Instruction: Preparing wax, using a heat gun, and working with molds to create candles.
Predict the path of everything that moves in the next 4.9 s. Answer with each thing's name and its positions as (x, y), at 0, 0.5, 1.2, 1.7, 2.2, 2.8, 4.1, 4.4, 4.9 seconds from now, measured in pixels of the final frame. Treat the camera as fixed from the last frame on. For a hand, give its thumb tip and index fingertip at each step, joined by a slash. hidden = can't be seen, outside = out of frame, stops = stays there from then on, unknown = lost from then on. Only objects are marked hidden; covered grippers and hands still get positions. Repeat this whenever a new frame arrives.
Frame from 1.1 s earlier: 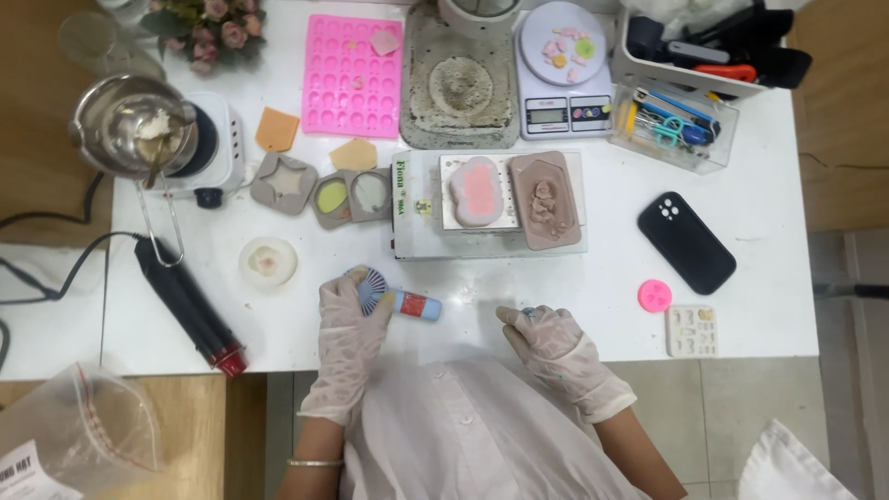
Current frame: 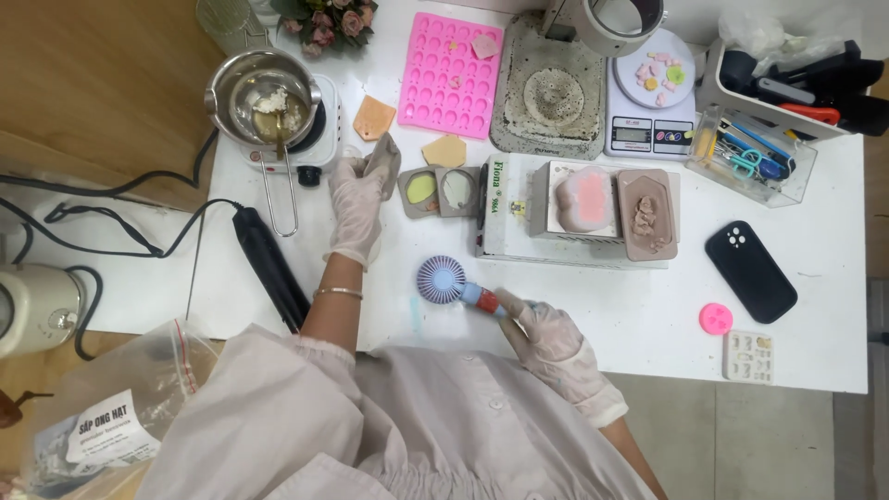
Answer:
blue handheld fan: (456, 286) (427, 292) stops
gray star-shaped silicone mold: (383, 164) (369, 197) (361, 196) (364, 225) (371, 262) (393, 248) (392, 195) stops
left hand: (384, 170)/(368, 165) (356, 209)/(342, 182) (343, 214)/(334, 184) (340, 237)/(318, 217) (336, 218)/(340, 214) (330, 208)/(337, 204) (300, 243)/(273, 230) (314, 216)/(277, 198) (305, 199)/(326, 212)
right hand: (507, 326)/(502, 295) (391, 175)/(395, 157) (370, 161)/(370, 148) (367, 219)/(383, 197) (361, 246)/(367, 233) (376, 235)/(382, 225) (412, 200)/(417, 198) (349, 186)/(359, 163) (278, 179)/(254, 160)

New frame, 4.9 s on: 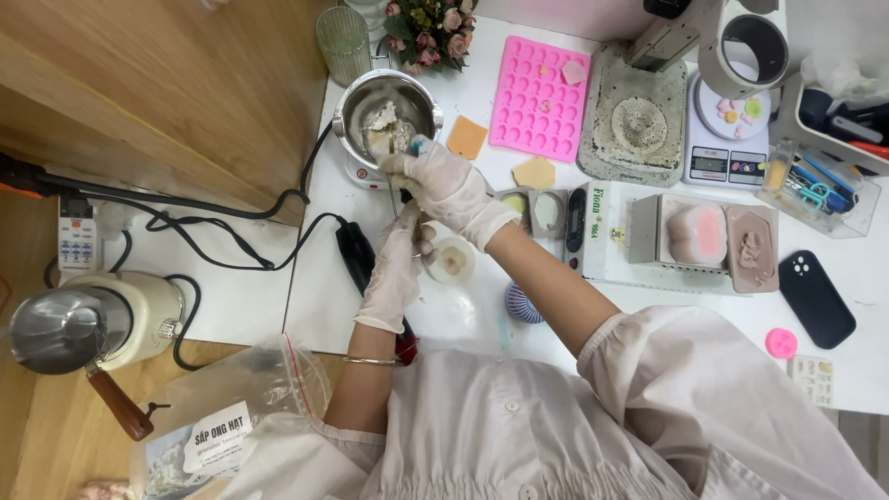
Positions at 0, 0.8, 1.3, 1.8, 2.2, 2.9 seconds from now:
gold metal spoon: (392, 144) (412, 134) (418, 127) (412, 139) (416, 132) (419, 135)
right hand: (401, 184)/(382, 165) (437, 123)/(424, 121) (446, 118)/(433, 117) (438, 132)/(427, 130) stops

